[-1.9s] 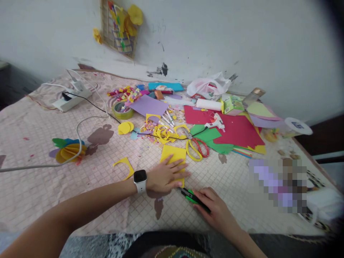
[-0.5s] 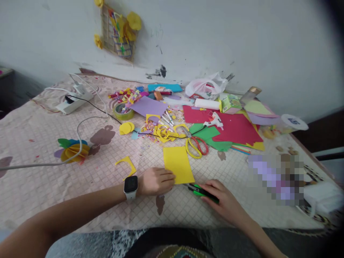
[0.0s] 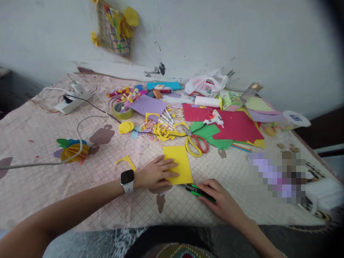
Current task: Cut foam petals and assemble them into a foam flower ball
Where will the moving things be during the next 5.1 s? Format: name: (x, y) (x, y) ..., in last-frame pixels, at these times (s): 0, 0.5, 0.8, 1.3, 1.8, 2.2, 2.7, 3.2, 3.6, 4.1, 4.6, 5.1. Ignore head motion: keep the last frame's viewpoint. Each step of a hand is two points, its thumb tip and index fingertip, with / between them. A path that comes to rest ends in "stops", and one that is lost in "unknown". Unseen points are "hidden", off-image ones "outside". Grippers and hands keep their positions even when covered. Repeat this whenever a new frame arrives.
green and black utility knife: (199, 192) (194, 192) (195, 194) (190, 192) (191, 194) (187, 199) (223, 173) (228, 176) stops
yellow foam sheet: (177, 165) (177, 165) (177, 166) (176, 165) (177, 166) (177, 166) (177, 166) (176, 158) (179, 163) (178, 159) (167, 152) (179, 166)
left hand: (171, 186)/(179, 177) (168, 183)/(180, 175) (168, 182)/(179, 175) (168, 184)/(179, 175) (168, 181)/(179, 174) (168, 181)/(180, 174) (170, 191)/(176, 175) (175, 184)/(178, 166) (173, 167)/(179, 155) (172, 158)/(177, 160) (173, 155)/(175, 148) (185, 171)/(190, 168)
right hand: (201, 196)/(194, 187) (198, 194)/(189, 185) (198, 196)/(190, 187) (193, 196)/(185, 187) (194, 198)/(186, 189) (193, 203)/(185, 194) (223, 175)/(220, 166) (181, 175)/(174, 172) (197, 161)/(187, 160) (190, 163)/(184, 161) (172, 171)/(169, 153) (176, 168)/(171, 156)

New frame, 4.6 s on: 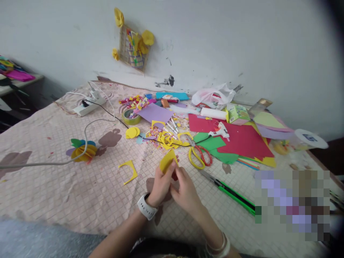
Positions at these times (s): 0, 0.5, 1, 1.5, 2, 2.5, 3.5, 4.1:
yellow foam sheet: (169, 161) (180, 176) (182, 181) (177, 176) (177, 174) (179, 179) (180, 181) (180, 174)
left hand: (175, 164)/(177, 157) (186, 182)/(191, 180) (191, 180)/(192, 178) (183, 168)/(185, 169) (182, 165)/(184, 167) (182, 164)/(190, 164) (186, 162)/(186, 164) (182, 161)/(190, 159)
right hand: (172, 181)/(171, 162) (177, 178)/(173, 166) (176, 165)/(173, 166) (184, 168)/(185, 154) (185, 166)/(184, 160) (175, 174)/(174, 177) (174, 177)/(172, 172) (176, 177)/(176, 181)

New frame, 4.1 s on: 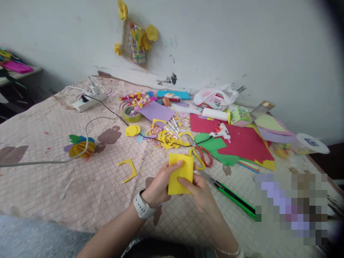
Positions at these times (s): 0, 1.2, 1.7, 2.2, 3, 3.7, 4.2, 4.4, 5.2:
yellow foam sheet: (181, 174) (188, 193) (176, 181) (178, 183) (181, 177) (176, 173) (177, 173) (186, 177) (188, 191)
left hand: (184, 162)/(191, 160) (195, 179)/(197, 184) unknown
right hand: (177, 178)/(176, 181) (190, 168)/(181, 166) (172, 208)/(165, 165) (172, 203)/(167, 166) (183, 173)/(183, 178) (184, 171)/(186, 183) (188, 175)/(192, 186) (194, 180)/(197, 191) (201, 190)/(204, 201)

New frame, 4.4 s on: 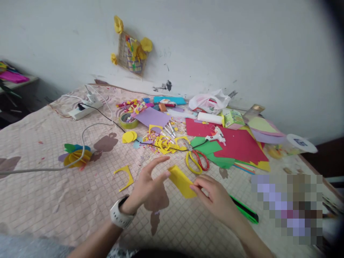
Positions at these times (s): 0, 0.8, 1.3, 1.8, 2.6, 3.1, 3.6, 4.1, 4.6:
green and black utility knife: (241, 208) (241, 208) (241, 208) (231, 200) (221, 194) (225, 196) (206, 201) (202, 202) (201, 205)
yellow foam sheet: (183, 182) (185, 196) (179, 201) (182, 172) (174, 185) (170, 183) (175, 186) stops
left hand: (175, 176)/(176, 166) (175, 190)/(178, 188) (180, 184)/(177, 188) (170, 179)/(167, 183) (169, 198)/(173, 165) (167, 196)/(161, 170) (173, 201)/(182, 178) (180, 199)/(194, 193) (180, 201)/(193, 195)
right hand: (191, 185)/(194, 195) (198, 195)/(201, 206) (190, 188)/(197, 195) (195, 180)/(194, 185) (224, 200)/(222, 190) (229, 204)/(223, 191) (214, 206)/(207, 197) (211, 209)/(201, 197) (208, 213)/(197, 200)

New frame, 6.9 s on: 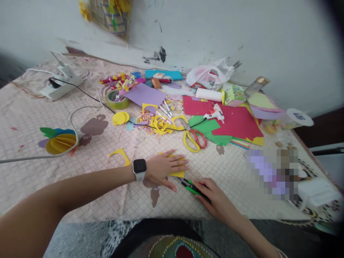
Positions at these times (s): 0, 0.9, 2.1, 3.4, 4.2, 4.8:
green and black utility knife: (193, 189) (192, 186) (200, 183) (197, 186) (197, 189) (195, 189)
yellow foam sheet: (173, 166) (173, 166) (180, 167) stops
left hand: (177, 194)/(191, 169) (170, 185)/(184, 167) (171, 181)/(183, 171) (170, 180)/(183, 171) (170, 174)/(183, 170) (168, 180)/(182, 169)
right hand: (198, 195)/(189, 184) (194, 191)/(186, 179) (203, 187)/(192, 178) (201, 190)/(190, 180) (200, 193)/(189, 183) (198, 193)/(188, 182)

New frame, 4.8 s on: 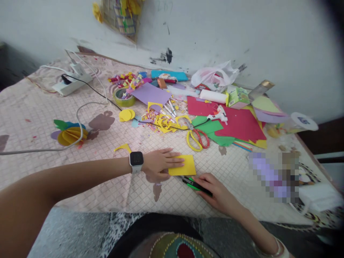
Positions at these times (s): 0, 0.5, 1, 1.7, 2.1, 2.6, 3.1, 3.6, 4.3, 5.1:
green and black utility knife: (196, 186) (196, 189) (194, 188) (191, 190) (224, 167) (232, 172) stops
yellow foam sheet: (182, 166) (182, 166) (182, 166) (182, 166) (182, 165) (183, 165) (185, 162) (169, 143) (174, 139) (176, 151)
left hand: (170, 177)/(185, 167) (167, 191)/(186, 166) (159, 199)/(186, 167) (158, 197)/(186, 167) (177, 188)/(186, 166) (180, 176)/(183, 168) (181, 175)/(185, 168) (162, 148)/(169, 144) (169, 137)/(170, 139) (174, 146)/(170, 148)
right hand: (199, 190)/(189, 179) (199, 194)/(189, 182) (199, 194)/(189, 183) (201, 197)/(189, 188) (228, 172)/(223, 163) (193, 174)/(189, 174) (192, 167)/(189, 168) (176, 149)/(174, 154) (198, 136)/(193, 128) (180, 156)/(180, 157)

